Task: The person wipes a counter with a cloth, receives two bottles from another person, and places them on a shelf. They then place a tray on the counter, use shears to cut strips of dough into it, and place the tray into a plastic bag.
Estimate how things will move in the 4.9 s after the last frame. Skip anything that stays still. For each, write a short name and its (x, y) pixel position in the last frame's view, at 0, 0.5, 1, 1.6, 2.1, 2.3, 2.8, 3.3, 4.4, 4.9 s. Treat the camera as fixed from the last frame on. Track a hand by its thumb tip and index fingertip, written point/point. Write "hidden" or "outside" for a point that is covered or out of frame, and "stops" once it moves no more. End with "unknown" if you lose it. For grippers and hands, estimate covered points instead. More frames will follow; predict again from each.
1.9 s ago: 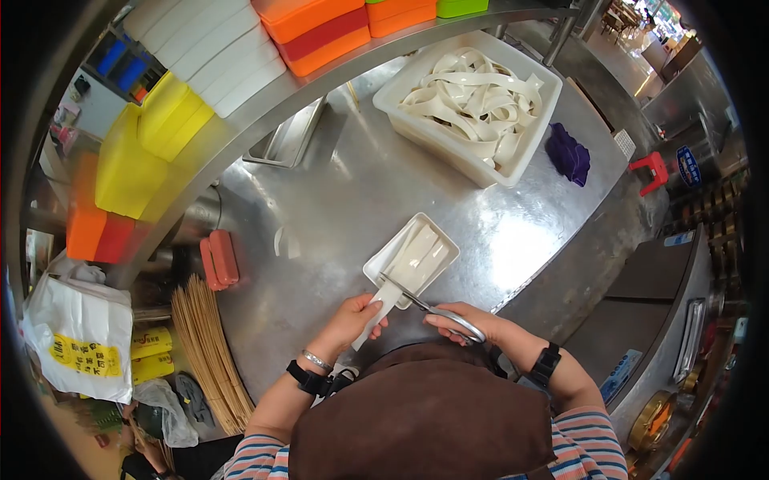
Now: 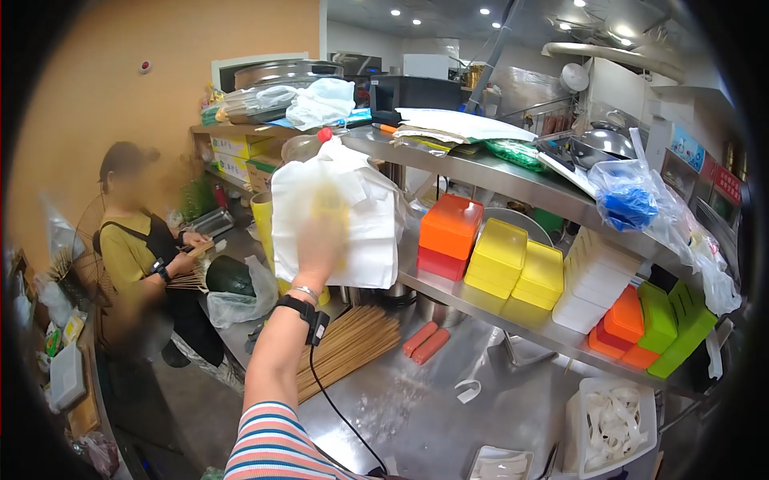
white plastic bag with yellow print: hidden (359, 264) (449, 404) (447, 419) (523, 431) (517, 439) (504, 455) (490, 429) (405, 416) (409, 414)

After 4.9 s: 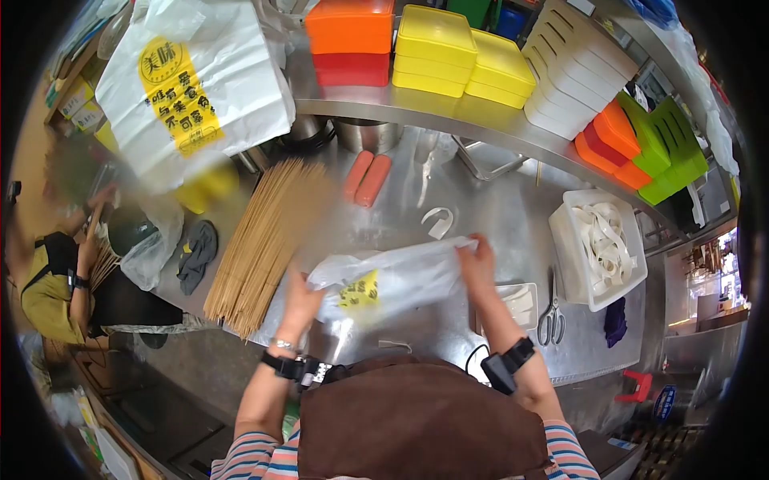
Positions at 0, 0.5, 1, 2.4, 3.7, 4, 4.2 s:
white plastic bag with yellow print: (384, 286) (390, 309) (399, 290) (345, 246) (352, 223) stops
bunch of cut white dough strips: (517, 306) (517, 306) (497, 310) (359, 247) hidden hidden hidden
pair of pink sausages: (367, 178) (367, 178) (367, 178) (367, 178) (397, 198) (455, 212) (521, 235)
left hand: (328, 287)/(315, 262) (347, 300)/(358, 296) (346, 280)/(353, 272) (291, 236)/(299, 225) (397, 200)/(403, 172) (455, 219)/(467, 203) (531, 296)/(518, 196)
right hand: (453, 244)/(456, 241) (434, 295)/(444, 269) (510, 327)/(507, 290) (378, 265)/(381, 230) (505, 288)/(501, 279) (505, 277)/(509, 249) (544, 306)/(563, 240)

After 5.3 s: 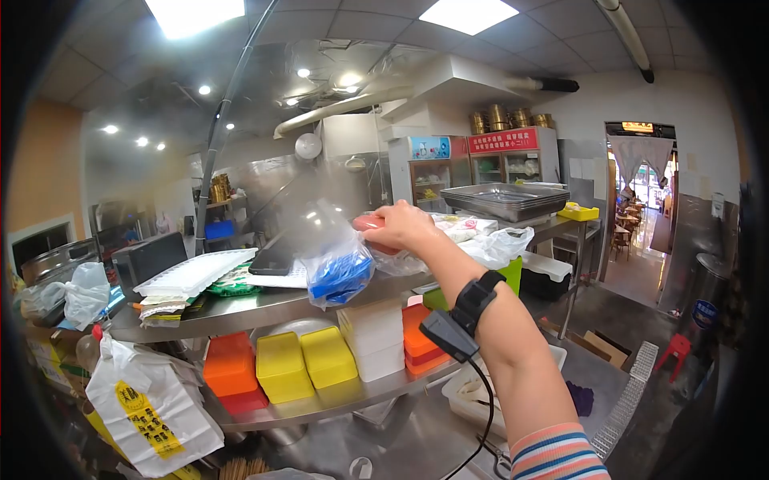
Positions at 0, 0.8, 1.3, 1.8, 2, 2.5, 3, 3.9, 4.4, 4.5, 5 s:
long white dough strip: hidden hidden hidden hidden hidden hidden (528, 355) outside outside outside outside

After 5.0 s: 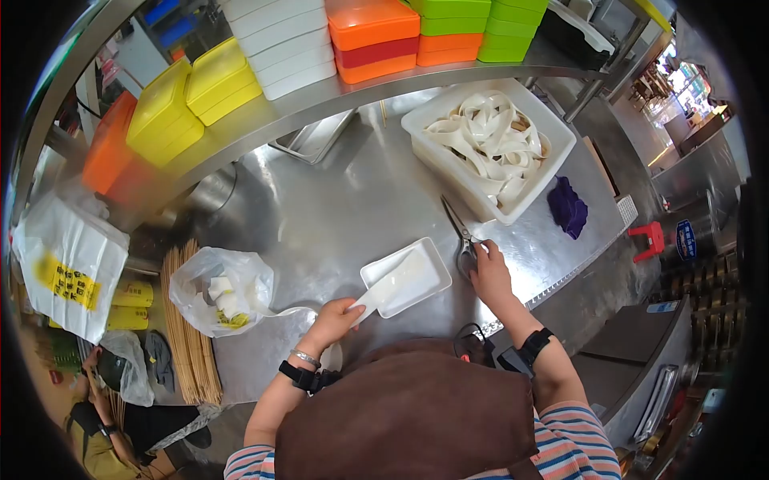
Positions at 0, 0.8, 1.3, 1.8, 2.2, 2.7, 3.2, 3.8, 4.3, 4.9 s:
metal kitchen shears: (465, 241) (472, 326) (445, 328) (448, 324) (446, 280) (475, 279) (475, 285) (480, 284) (478, 275) (478, 273)
long white dough strip: (370, 300) (391, 308) (393, 310) (374, 305) (424, 306) (428, 318) (411, 326) (408, 328) (427, 322) (402, 331)
short white dough piece: hidden hidden hidden (426, 265) (426, 265) (431, 261) (415, 251) (400, 263) (354, 325) (344, 283)
left hand: (363, 307)/(364, 313) (393, 303)/(396, 310) (394, 306)/(399, 312) (377, 298)/(383, 304) (429, 307)/(428, 303) (424, 277)/(417, 270) (403, 269)/(406, 265) (392, 290)/(392, 282) (346, 316)/(343, 321) (351, 307)/(347, 297)
right hand: (478, 270)/(477, 244) (477, 339)/(473, 336) (444, 330)/(440, 337) (453, 340)/(451, 333) (436, 304)/(442, 283) (465, 296)/(472, 278) (462, 305)/(469, 284) (465, 298)/(474, 279) (465, 292)/(474, 275) (467, 290)/(475, 273)

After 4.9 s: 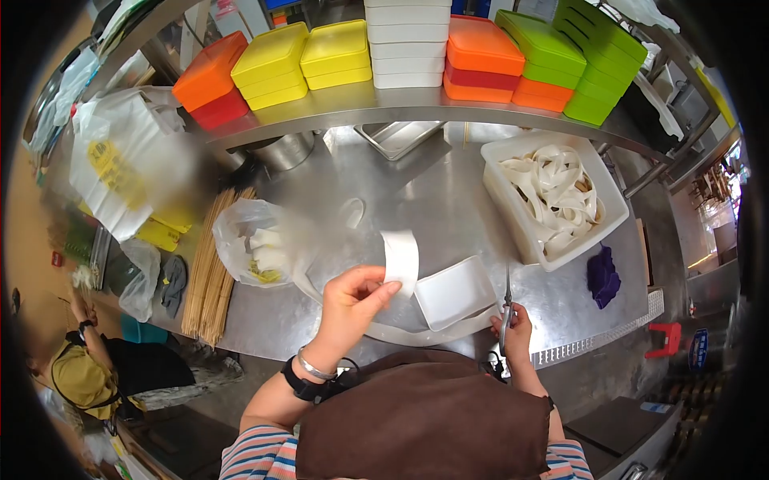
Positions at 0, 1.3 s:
metal kitchen shears: (506, 308) (448, 285)
long white dough strip: (421, 337) (393, 323)
short white dough piece: (400, 262) (349, 273)
left hand: (396, 289)/(394, 278) (355, 293)/(358, 283)
right hand: (492, 320)/(504, 307) (471, 302)/(450, 260)

